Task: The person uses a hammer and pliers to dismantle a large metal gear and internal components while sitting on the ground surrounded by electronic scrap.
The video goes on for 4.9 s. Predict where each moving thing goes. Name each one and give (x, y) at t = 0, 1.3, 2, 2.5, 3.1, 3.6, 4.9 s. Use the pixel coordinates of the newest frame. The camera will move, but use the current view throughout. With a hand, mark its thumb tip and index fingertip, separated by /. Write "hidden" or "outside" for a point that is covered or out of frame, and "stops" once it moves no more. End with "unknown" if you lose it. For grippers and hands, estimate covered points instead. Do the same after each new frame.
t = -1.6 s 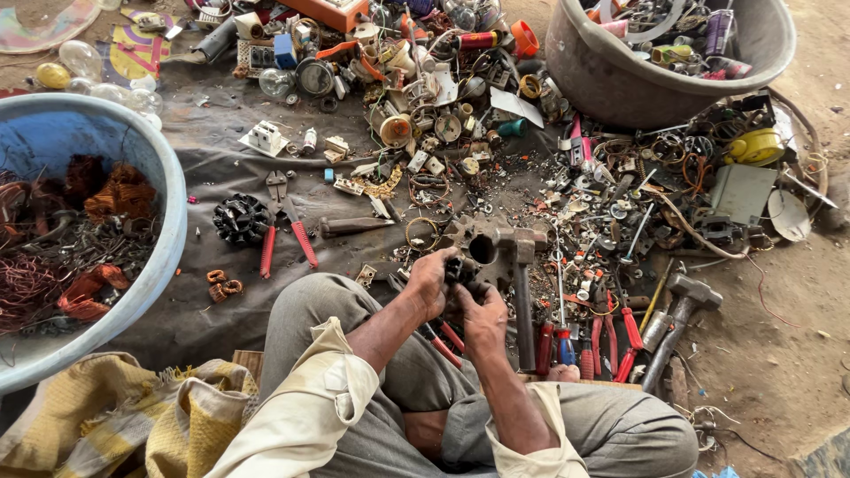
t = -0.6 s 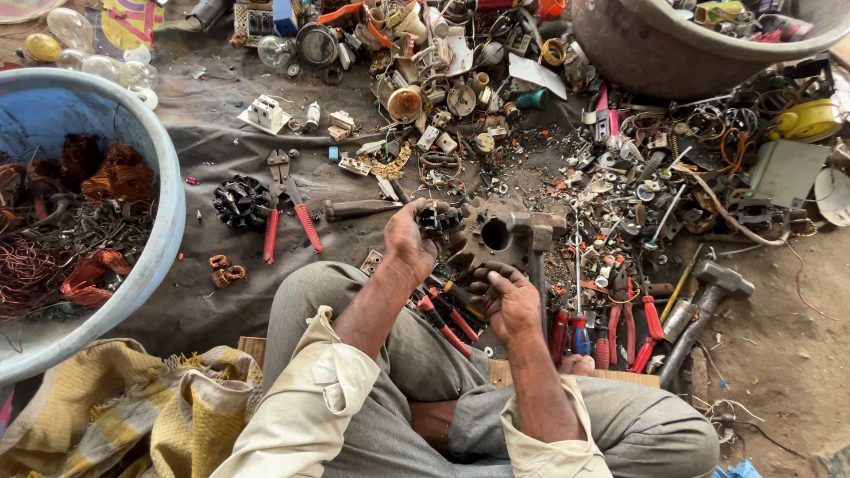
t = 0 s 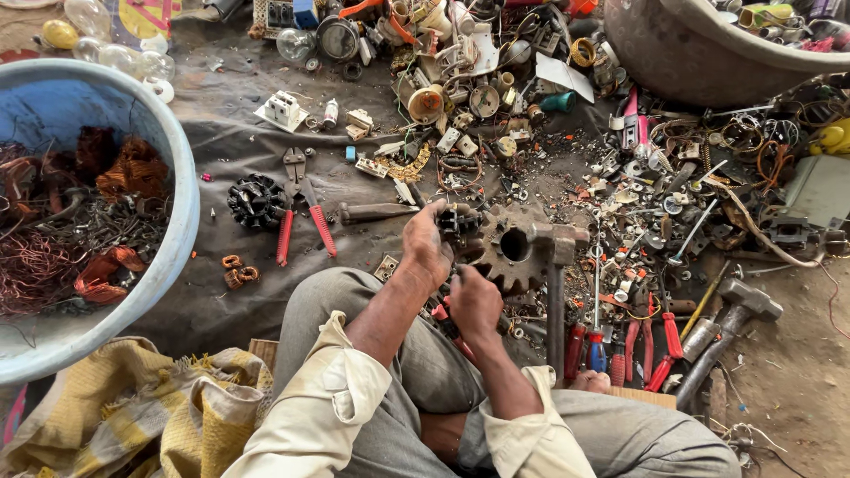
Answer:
small black motor core: (460, 224) (488, 246) (499, 265) (503, 270) (506, 273) (511, 267) (559, 295)
left hand: (438, 202)/(463, 207) (470, 219)/(491, 227) (507, 244)/(510, 259) (510, 234)/(513, 262) (514, 249)/(521, 263) (480, 209)/(523, 246) (463, 224)/(474, 237)
right hand: (453, 276)/(458, 267) (523, 279)/(521, 274) (511, 269)/(508, 262) (533, 271)/(530, 266) (541, 275)/(539, 267) (567, 270)/(562, 263) (552, 293)/(551, 289)

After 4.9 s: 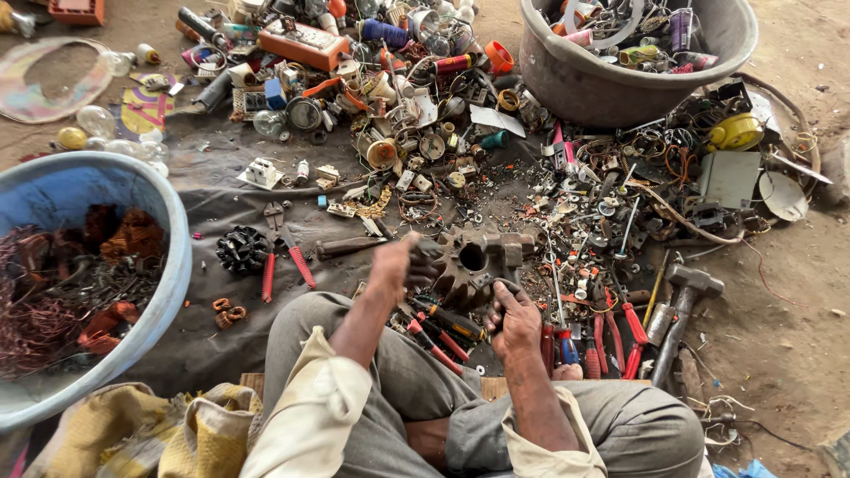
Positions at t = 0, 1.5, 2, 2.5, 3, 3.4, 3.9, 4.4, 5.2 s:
small steel hammer: (513, 268) (513, 268) (507, 284) (508, 278) (480, 282) (476, 281) (483, 279) (479, 276) (500, 291)
small black motor core: (506, 287) (444, 302) (441, 272) (452, 271) (434, 267) (431, 266) (435, 267) (433, 263) (428, 278)
flat grey metal fragment: (428, 248) (366, 245) stops
left hand: (413, 237)/(425, 248) (451, 284)/(455, 286) (441, 270)/(441, 270) (447, 272)/(445, 267) (442, 270)/(441, 267) (438, 271)/(439, 268) (437, 272)/(440, 269) (435, 269)/(439, 267) (430, 265)/(436, 265)
right hand: (499, 285)/(498, 283) (459, 310)/(442, 288) (497, 307)/(520, 288) (495, 296)/(500, 304) (487, 315)/(500, 294) (483, 316)/(495, 300) (486, 313)/(498, 294) (483, 312)/(495, 292) (487, 313)/(497, 322)

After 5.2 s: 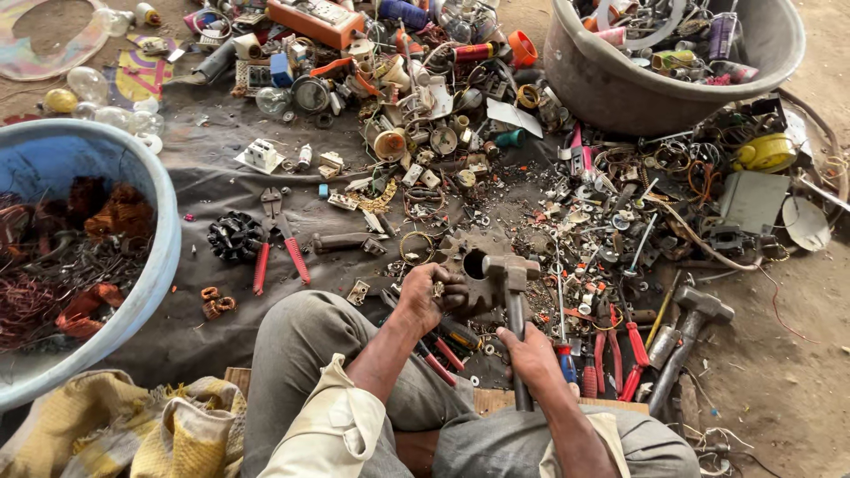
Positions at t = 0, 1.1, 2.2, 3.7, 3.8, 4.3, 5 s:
small steel hammer: (514, 308) (524, 294) (522, 304) (523, 304) (523, 306) (503, 298) (503, 298)
small black motor core: (441, 288) hidden hidden (461, 237) (454, 231) (449, 251) (440, 255)
left hand: (444, 275)/(450, 275) (431, 227)/(430, 235) (426, 247)/(428, 255) (460, 234)/(460, 232) (451, 228)/(448, 226) (440, 246)/(443, 248) (437, 241)/(443, 255)
right hand: (499, 330)/(508, 340) (500, 339)/(514, 346) (502, 339)/(516, 345) (498, 339)/(519, 336) (503, 323)/(529, 303) (464, 279)/(462, 259) (479, 287)/(476, 275)

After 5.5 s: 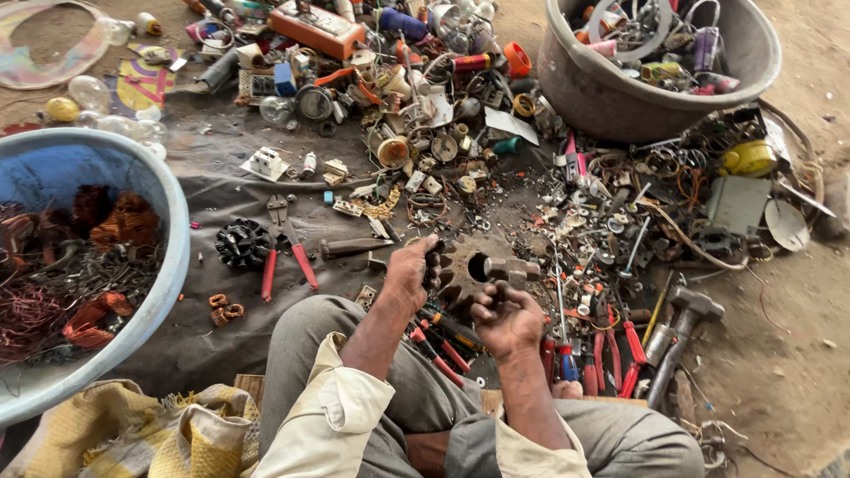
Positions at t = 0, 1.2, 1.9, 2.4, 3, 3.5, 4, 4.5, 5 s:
small steel hammer: (515, 279) (507, 300) (496, 285) (493, 279) (488, 277) (491, 274) (488, 278) (495, 272) (499, 295)
left hand: (435, 238)/(440, 249) (452, 250)/(451, 250) (429, 240)/(433, 240) (441, 280)/(441, 281) (439, 273)/(434, 270) (440, 270)/(436, 270) (428, 267)/(430, 266) (440, 267)/(451, 262) (449, 259)/(448, 258)
right hand: (510, 288)/(502, 285) (504, 305)/(497, 314) (491, 315)/(508, 303) (489, 314)/(513, 288) (483, 313)/(505, 287) (483, 311)/(503, 285) (480, 314)/(499, 285) (491, 307)/(507, 281) (490, 311)/(490, 307)

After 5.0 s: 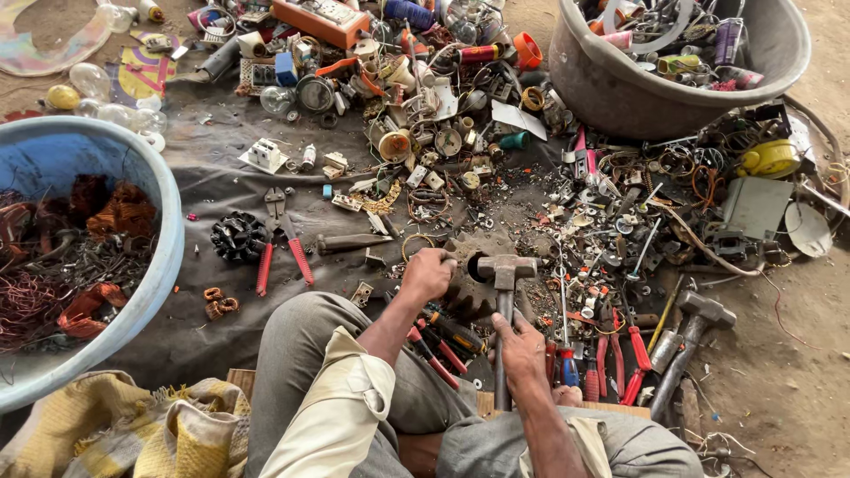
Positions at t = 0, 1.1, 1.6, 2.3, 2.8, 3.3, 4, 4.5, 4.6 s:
small steel hammer: (505, 303) (498, 303) (503, 298) (503, 298) (488, 297) (486, 296) (496, 281) (497, 275) (487, 279)
flat grey metal fragment: (375, 259) (375, 259) (375, 259) (413, 256) (438, 254) (451, 252) stops
left hand: (455, 262)/(455, 260) (334, 210)/(345, 232) (153, 233)/(217, 219) (388, 248)/(388, 244) (440, 251)/(444, 257) (452, 254)/(454, 249) (444, 263)/(451, 244) (437, 258)/(446, 250) (438, 258)/(450, 248)
right hand: (496, 316)/(496, 312) (483, 323)/(493, 331) (487, 317)/(493, 328) (485, 318)/(492, 326) (474, 319)/(481, 329) (471, 316)/(478, 326) (485, 304)/(489, 312) (485, 300)/(488, 310) (477, 300)/(485, 314)

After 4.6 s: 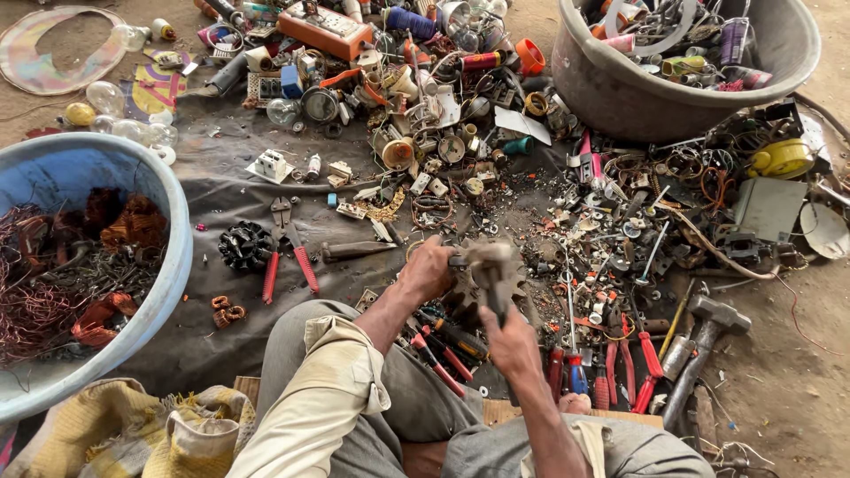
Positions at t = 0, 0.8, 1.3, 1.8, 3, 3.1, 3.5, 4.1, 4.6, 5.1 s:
small steel hammer: (495, 285) (504, 284) (483, 287) (499, 286) (504, 295) stops
flat grey metal fragment: (457, 259) (460, 259) (454, 262) (451, 255) (464, 258) (466, 258) (397, 228) hidden hidden hidden
left hand: (446, 265)/(458, 255) (443, 262)/(458, 253) (444, 264)/(451, 256) (443, 266)/(450, 255) (459, 267)/(461, 264) (457, 263)/(458, 266) (402, 228)/(404, 227) (445, 276)/(445, 261) (461, 271)/(466, 236) (450, 271)/(453, 271)

